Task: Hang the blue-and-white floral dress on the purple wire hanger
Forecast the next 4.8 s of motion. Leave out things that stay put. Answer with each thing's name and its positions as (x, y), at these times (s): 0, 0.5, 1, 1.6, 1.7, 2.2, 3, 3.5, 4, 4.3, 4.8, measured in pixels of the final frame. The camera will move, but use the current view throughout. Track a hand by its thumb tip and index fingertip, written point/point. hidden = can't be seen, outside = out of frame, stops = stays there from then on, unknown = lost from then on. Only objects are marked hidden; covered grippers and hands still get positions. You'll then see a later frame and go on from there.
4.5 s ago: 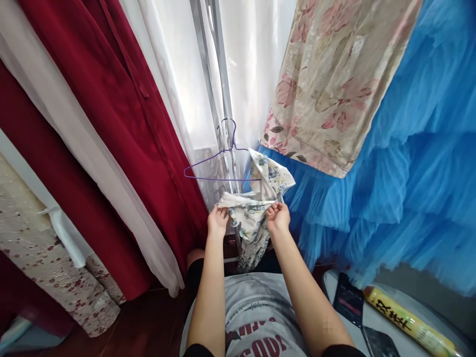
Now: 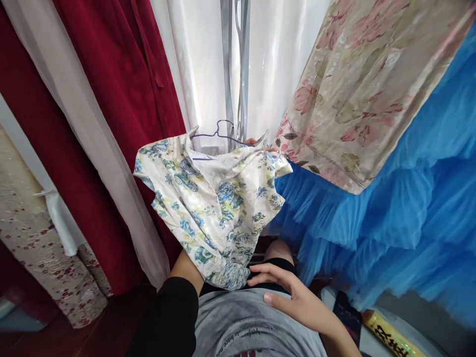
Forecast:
blue-and-white floral dress: hidden hidden (227, 216) (228, 221) (228, 221) (230, 217) (236, 223) (228, 207) (250, 236) (255, 257) (276, 223)
right hand: (263, 297)/(252, 269) (256, 292)/(245, 278) (263, 244)/(257, 250) (254, 227)/(256, 236) (248, 233)/(248, 243) (245, 203)/(244, 214) (241, 166)/(241, 175) (233, 196)/(238, 204) (259, 220)/(262, 228) (253, 231)/(251, 236) (293, 180)/(302, 183)

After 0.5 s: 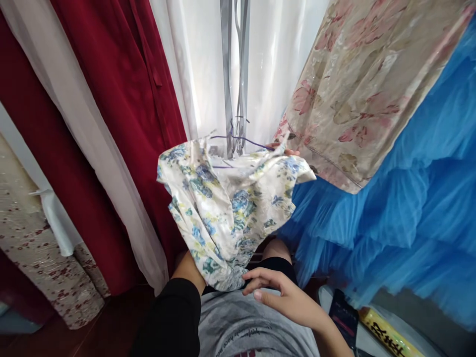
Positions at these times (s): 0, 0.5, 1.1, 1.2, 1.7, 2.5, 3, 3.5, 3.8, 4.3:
blue-and-white floral dress: hidden (225, 215) (227, 221) (227, 220) (229, 217) (235, 222) (227, 206) (249, 236) (254, 256) (274, 223)
right hand: (254, 291)/(244, 277) (262, 244)/(256, 249) (253, 226)/(255, 236) (247, 233)/(247, 243) (244, 202)/(243, 213) (240, 166)/(240, 175) (232, 196)/(237, 204) (258, 220)/(261, 228) (252, 230)/(249, 236) (292, 180)/(301, 183)

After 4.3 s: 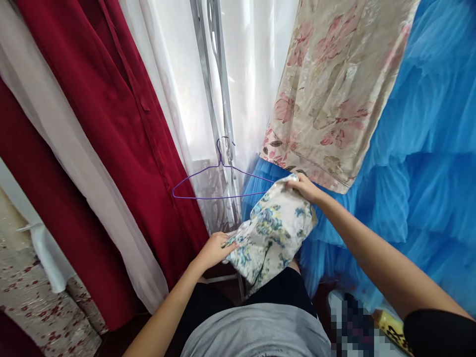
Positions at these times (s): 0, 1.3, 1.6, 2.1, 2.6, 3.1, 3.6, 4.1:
blue-and-white floral dress: (271, 233) (233, 234) (238, 217) (157, 299) (242, 229) (238, 230) (240, 233) (235, 234)
purple wire hanger: (222, 179) (221, 177) (205, 170) (150, 229) (244, 174) (223, 180) (234, 182) (234, 182)
left hand: (238, 242)/(228, 253) (195, 180)/(196, 185) (189, 182)/(195, 179) (196, 193)/(192, 206) unknown
right hand: (283, 188)/(292, 190) (273, 173)/(273, 178) (261, 147)/(260, 155) (226, 217)/(221, 203) (283, 184)/(284, 189) (275, 176)/(275, 183) (287, 222)/(288, 219) (252, 238)/(253, 250)

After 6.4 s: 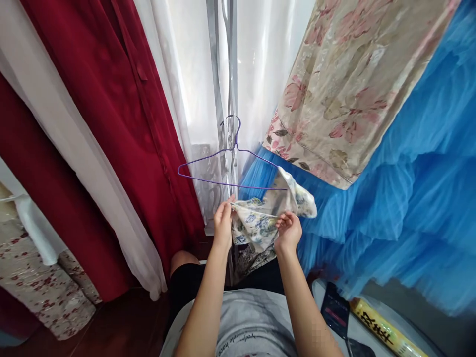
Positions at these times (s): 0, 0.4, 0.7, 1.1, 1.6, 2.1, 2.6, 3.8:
blue-and-white floral dress: (262, 220) (249, 260) (265, 269) (248, 231) (220, 227) (228, 220) (220, 226) (222, 223)
left hand: (230, 203)/(233, 203) (244, 212)/(247, 217) (257, 250)/(261, 240) (215, 231)/(208, 231) (188, 191)/(187, 187) (202, 190)/(195, 190) (188, 193)/(176, 193) (209, 166)/(205, 163)
right hand: (288, 209)/(283, 214) (247, 238)/(250, 247) (276, 228)/(271, 236) (270, 187)/(274, 193) (255, 185)/(250, 181) (261, 180)/(255, 175) (252, 190)/(251, 188) (255, 193)/(254, 192)

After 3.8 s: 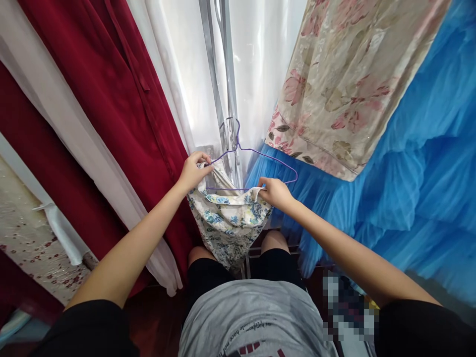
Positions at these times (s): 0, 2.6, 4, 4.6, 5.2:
blue-and-white floral dress: (229, 220) (247, 196) hidden (227, 212) (226, 215)
purple wire hanger: (239, 166) (256, 135) hidden (219, 157) (219, 157)
left hand: (213, 167)/(209, 164) (194, 168)/(185, 141) unknown
right hand: (260, 190)/(258, 189) (305, 166)/(298, 165) (254, 262)/(248, 276) (252, 233)/(249, 238) (240, 222)/(245, 230)

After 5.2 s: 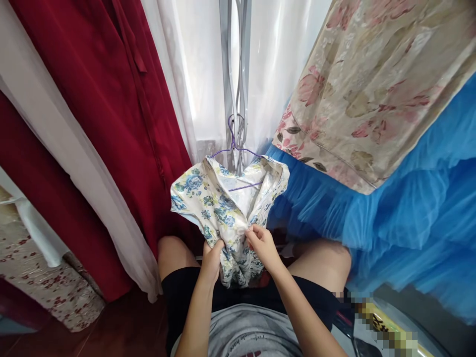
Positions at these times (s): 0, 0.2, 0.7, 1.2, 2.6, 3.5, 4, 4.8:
blue-and-white floral dress: (229, 220) (230, 218) (234, 216) (234, 212) (244, 221) (275, 269) (265, 211) (242, 216)
left hand: (223, 236)/(219, 226) (211, 234)/(200, 227) (242, 243)/(245, 248) (250, 252)/(254, 252) (203, 204)/(203, 208) (268, 271)/(270, 258) (223, 224)/(212, 231) unknown
right hand: (245, 230)/(250, 239) (249, 235)/(251, 242) (242, 234)/(247, 245) (241, 163)/(241, 169) (255, 212)/(255, 218) (271, 250)/(274, 256) (274, 164)/(274, 163) (257, 164)/(254, 163)

